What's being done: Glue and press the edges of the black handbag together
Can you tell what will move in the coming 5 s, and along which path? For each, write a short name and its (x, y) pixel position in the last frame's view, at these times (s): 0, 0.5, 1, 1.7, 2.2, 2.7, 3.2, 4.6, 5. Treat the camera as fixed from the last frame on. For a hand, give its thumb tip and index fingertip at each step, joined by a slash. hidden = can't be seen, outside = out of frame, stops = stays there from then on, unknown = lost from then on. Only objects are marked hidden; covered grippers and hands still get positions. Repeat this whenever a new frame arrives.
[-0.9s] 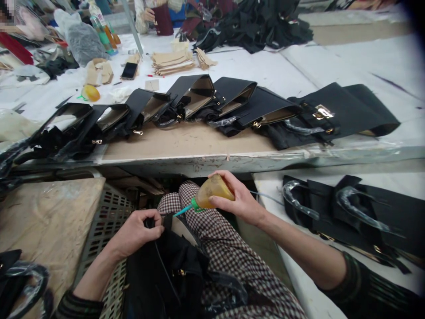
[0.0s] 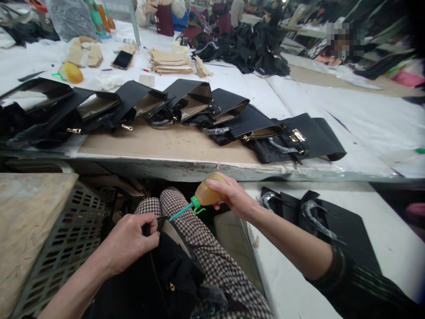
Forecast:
amber glue bottle with green nozzle: (210, 191) (207, 189) (200, 188) (191, 188) (191, 188) (197, 191) (203, 194) (201, 192) (207, 194)
black handbag with tan lining: (156, 275) (157, 265) (159, 267) (155, 272) (154, 271) (156, 267) (159, 266) (161, 267) (163, 267)
left hand: (157, 232)/(151, 238) (160, 224)/(155, 229) (161, 226)/(157, 230) (161, 226)/(158, 230) (162, 226)/(158, 231) (163, 228)/(156, 233) (164, 229)/(155, 233) (156, 248)/(145, 254) (158, 246)/(146, 254)
right hand: (207, 183)/(207, 185) (209, 198)/(202, 179) (195, 193)/(194, 174) (184, 199)/(181, 177) (183, 198)/(182, 176) (191, 200)/(187, 181) (197, 203)/(193, 184) (194, 200)/(191, 182) (201, 201)/(196, 185)

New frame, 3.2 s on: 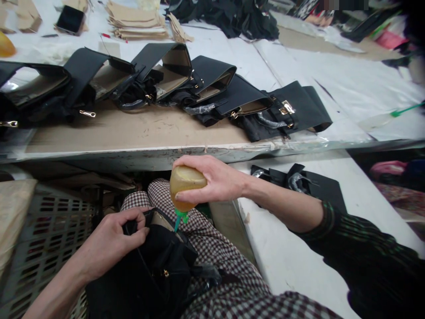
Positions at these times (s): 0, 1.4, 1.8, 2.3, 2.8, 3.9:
amber glue bottle with green nozzle: (186, 187) (185, 185) (193, 187) (203, 192) (225, 175) (178, 193)
black handbag with tan lining: (146, 269) (147, 272) (150, 272) (152, 271) (153, 271) (145, 281)
left hand: (149, 228)/(139, 235) (139, 252)/(127, 262) (142, 250)/(129, 261) (144, 249)/(131, 261) (140, 251)/(127, 263) (146, 251)/(138, 256)
right hand: (179, 199)/(174, 176) (175, 197)/(171, 174) (183, 197)/(178, 178) (193, 200)/(185, 183) (219, 170)/(207, 169) (168, 210)/(168, 174)

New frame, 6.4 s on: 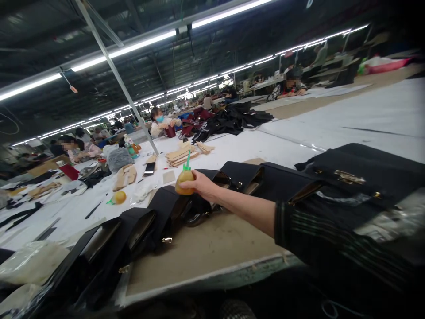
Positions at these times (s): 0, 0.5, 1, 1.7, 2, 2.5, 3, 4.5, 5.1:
amber glue bottle with green nozzle: (186, 182) (177, 182) stops
right hand: (180, 186)/(182, 177) (175, 178)/(178, 177) (240, 307)/(227, 280) unknown

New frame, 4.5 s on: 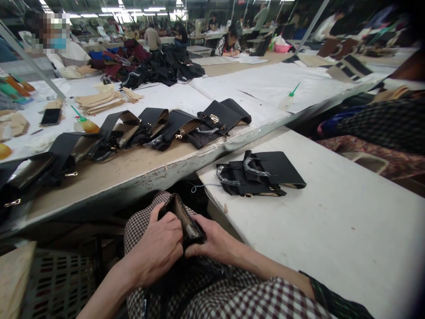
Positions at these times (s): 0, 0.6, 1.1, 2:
black handbag with tan lining: (181, 244) (182, 245) (167, 243) (192, 237)
left hand: (182, 239)/(182, 249) (177, 231)/(179, 228) (153, 224)/(126, 211) (179, 235)/(157, 213)
right hand: (186, 255)/(186, 226) (195, 232)/(191, 228) (186, 234)/(181, 227) (213, 229)/(212, 227)

